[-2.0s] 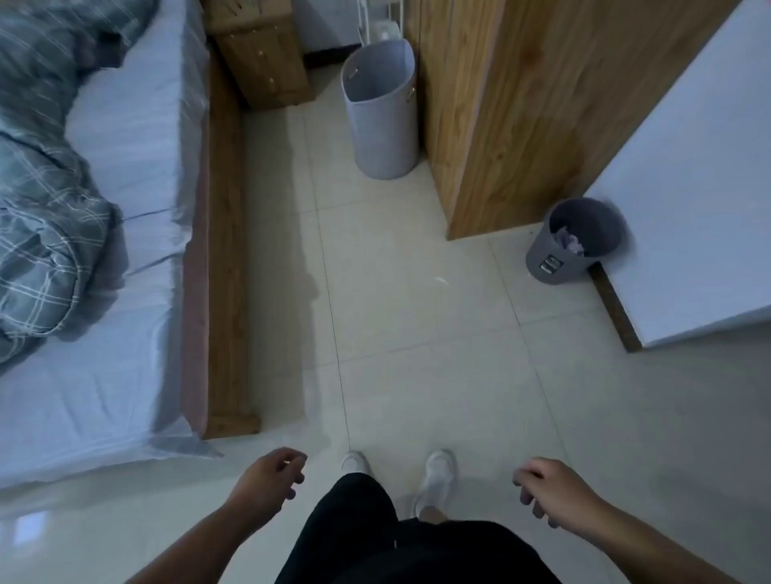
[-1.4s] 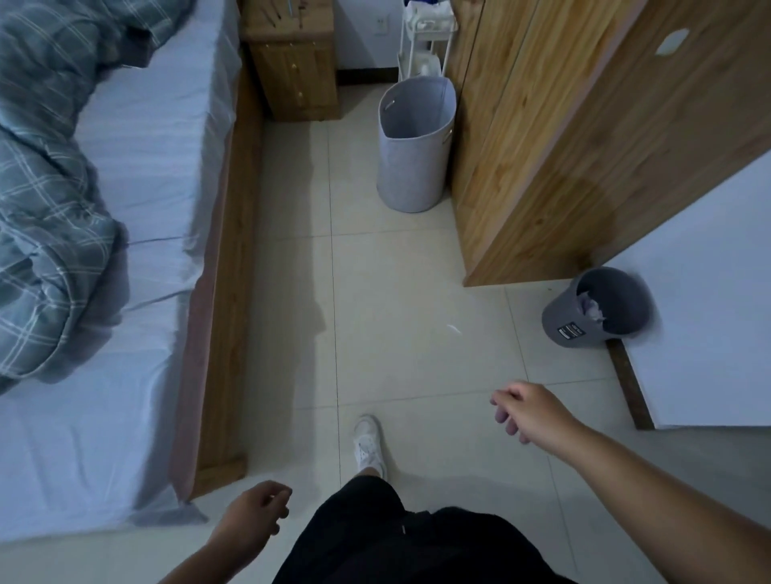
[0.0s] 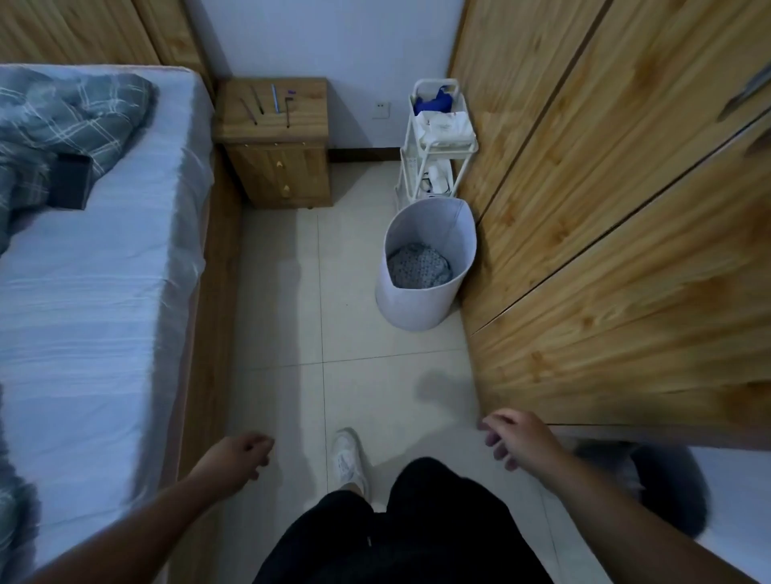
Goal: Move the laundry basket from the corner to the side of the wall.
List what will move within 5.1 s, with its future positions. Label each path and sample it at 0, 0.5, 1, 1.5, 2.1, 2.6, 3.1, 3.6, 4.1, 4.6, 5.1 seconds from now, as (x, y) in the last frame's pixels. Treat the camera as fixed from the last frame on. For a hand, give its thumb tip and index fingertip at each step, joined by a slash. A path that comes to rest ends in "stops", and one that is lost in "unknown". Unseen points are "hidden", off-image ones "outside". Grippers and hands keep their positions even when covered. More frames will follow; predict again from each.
grey felt laundry basket: (425, 263) (425, 263) (425, 263) (425, 263) (425, 268) (420, 263) (425, 227) (420, 251) (395, 353) (382, 436) (382, 517)
left hand: (269, 443)/(270, 450) (299, 274)/(303, 277) (309, 218)/(312, 223) (361, 171)/(364, 173) (406, 222)/(403, 222) (395, 210)/(395, 208) (390, 147)/(395, 151) (413, 148)/(415, 155) (457, 260)/(456, 265) (483, 377)/(480, 386) (534, 535)/(505, 516)
right hand: (490, 424)/(485, 436) (501, 364)/(500, 372) (478, 192)/(473, 202) (468, 232)/(462, 235) (459, 266)/(458, 268) (461, 262)/(461, 261) (490, 218)/(490, 222) (464, 276)/(449, 279) (345, 413)/(342, 411) (296, 506)/(294, 498) outside/(279, 583)

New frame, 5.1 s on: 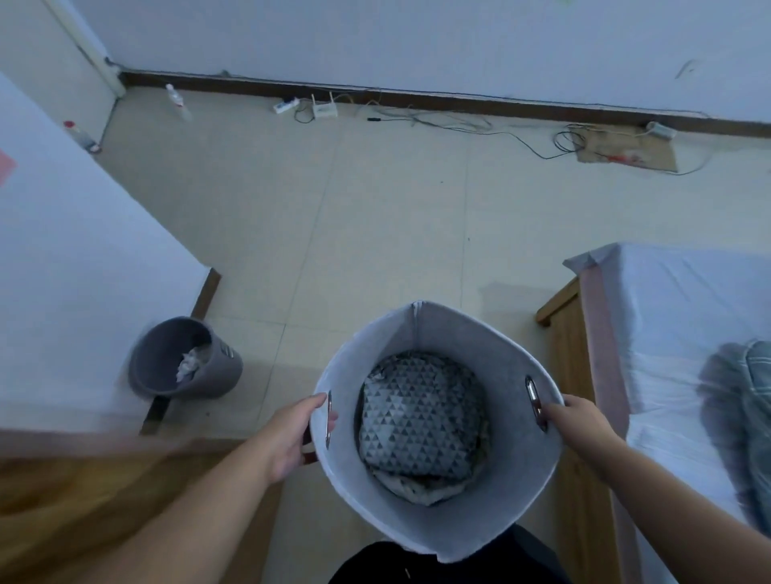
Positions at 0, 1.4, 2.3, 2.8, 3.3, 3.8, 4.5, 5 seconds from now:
grey felt laundry basket: (436, 430) (421, 135) (398, 32) outside outside (364, 4) (361, 54) (362, 48)
left hand: (326, 398)/(340, 415) (352, 120)/(357, 133) (341, 23)/(347, 35) outside/(342, 2) outside (326, 6)/(329, 9) (330, 54)/(331, 59) (328, 15)/(329, 23)
right hand: (543, 416)/(540, 426) (494, 141)/(489, 143) (451, 29)/(449, 35) outside outside outside (393, 49)/(391, 53) (390, 15)/(390, 22)

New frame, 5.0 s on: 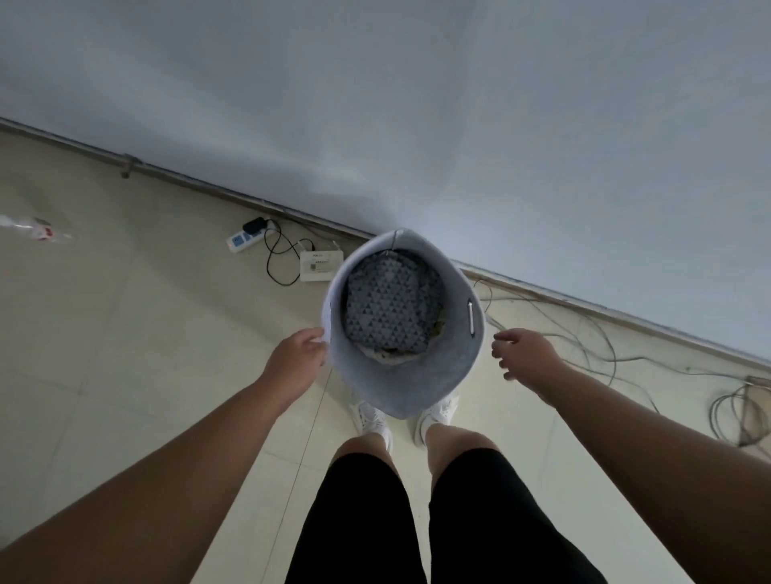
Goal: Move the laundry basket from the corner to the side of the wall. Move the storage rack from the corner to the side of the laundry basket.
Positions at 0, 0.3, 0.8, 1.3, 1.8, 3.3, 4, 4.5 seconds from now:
left hand: (320, 346)/(323, 331) (256, 411)/(277, 409) outside outside outside outside outside outside
right hand: (497, 346)/(492, 344) (558, 401)/(563, 430) (514, 404)/(536, 425) outside outside outside outside outside

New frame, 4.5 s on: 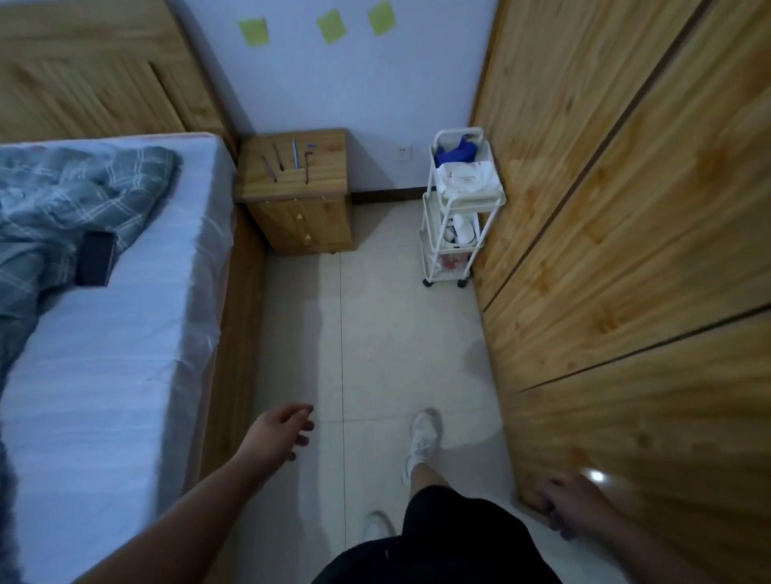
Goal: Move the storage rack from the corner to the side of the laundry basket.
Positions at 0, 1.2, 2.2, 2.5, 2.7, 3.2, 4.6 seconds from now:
white tiered storage rack: (460, 207) (460, 207) (460, 207) (460, 207) (460, 207) (454, 213) (379, 286)
blue rag: (457, 152) (457, 152) (457, 152) (457, 152) (457, 152) (457, 152) (423, 231)
left hand: (302, 414)/(313, 413) (314, 158)/(320, 162) (396, 84)/(397, 88) (446, 92)/(442, 100) (461, 112)/(457, 121) (458, 129)/(456, 134) (447, 212)/(437, 215)
right hand: (545, 494)/(545, 508) (466, 239)/(464, 245) (477, 141)/(474, 143) (464, 179)/(462, 174) (470, 186)/(470, 194) (463, 191)/(467, 190) (331, 225)/(332, 234)

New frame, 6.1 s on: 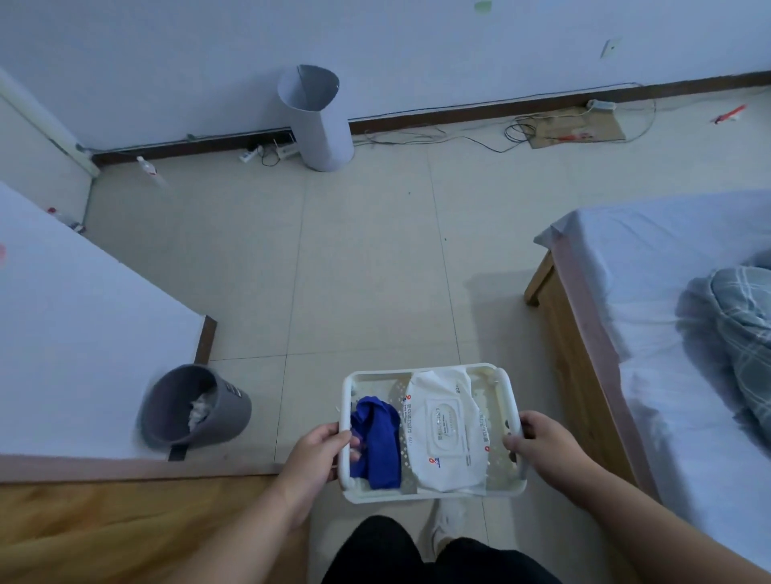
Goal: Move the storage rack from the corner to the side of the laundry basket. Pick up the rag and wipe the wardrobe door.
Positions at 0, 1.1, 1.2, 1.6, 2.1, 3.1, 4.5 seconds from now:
white tiered storage rack: (432, 432) (403, 231) (402, 217) (392, 170) (383, 124) (384, 73) (382, 95)
blue rag: (376, 442) (362, 219) (362, 203) (354, 154) (348, 100) (353, 45) (355, 64)
left hand: (345, 435)/(355, 439) (339, 205)/(346, 207) (341, 188)/(348, 191) (334, 140)/(341, 142) (330, 86)/(336, 84) (338, 31)/(343, 31) (341, 46)/(343, 54)
right hand: (507, 442)/(506, 438) (445, 183)/(443, 194) (445, 168)/(442, 178) (426, 115)/(424, 124) (411, 66)/(408, 73) (401, 11)/(399, 15) (394, 41)/(398, 42)

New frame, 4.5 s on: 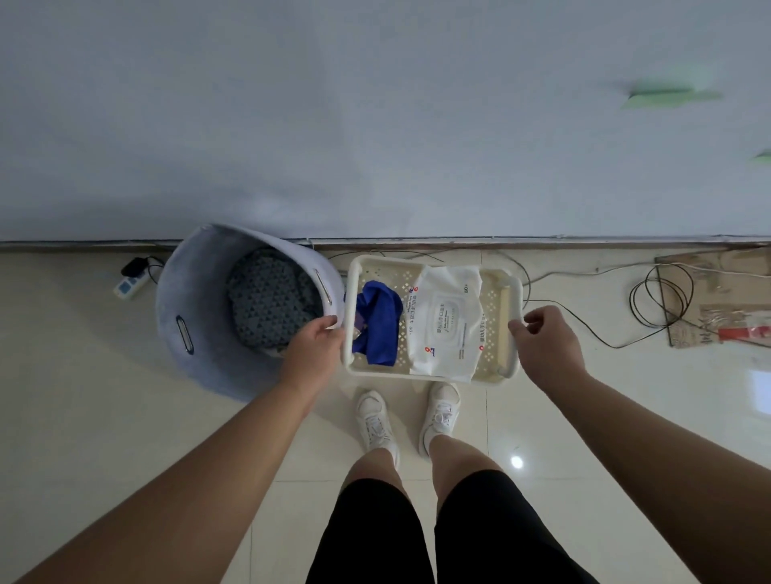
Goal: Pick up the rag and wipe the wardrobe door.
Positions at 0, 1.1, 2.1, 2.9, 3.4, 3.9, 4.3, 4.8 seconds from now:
blue rag: (378, 321) (382, 336) (483, 438) outside outside outside outside outside
left hand: (340, 330)/(344, 319) (288, 463)/(305, 456) outside outside outside outside outside outside
right hand: (514, 320)/(524, 324) (409, 328)/(398, 321) (484, 419)/(459, 408) outside outside outside outside outside

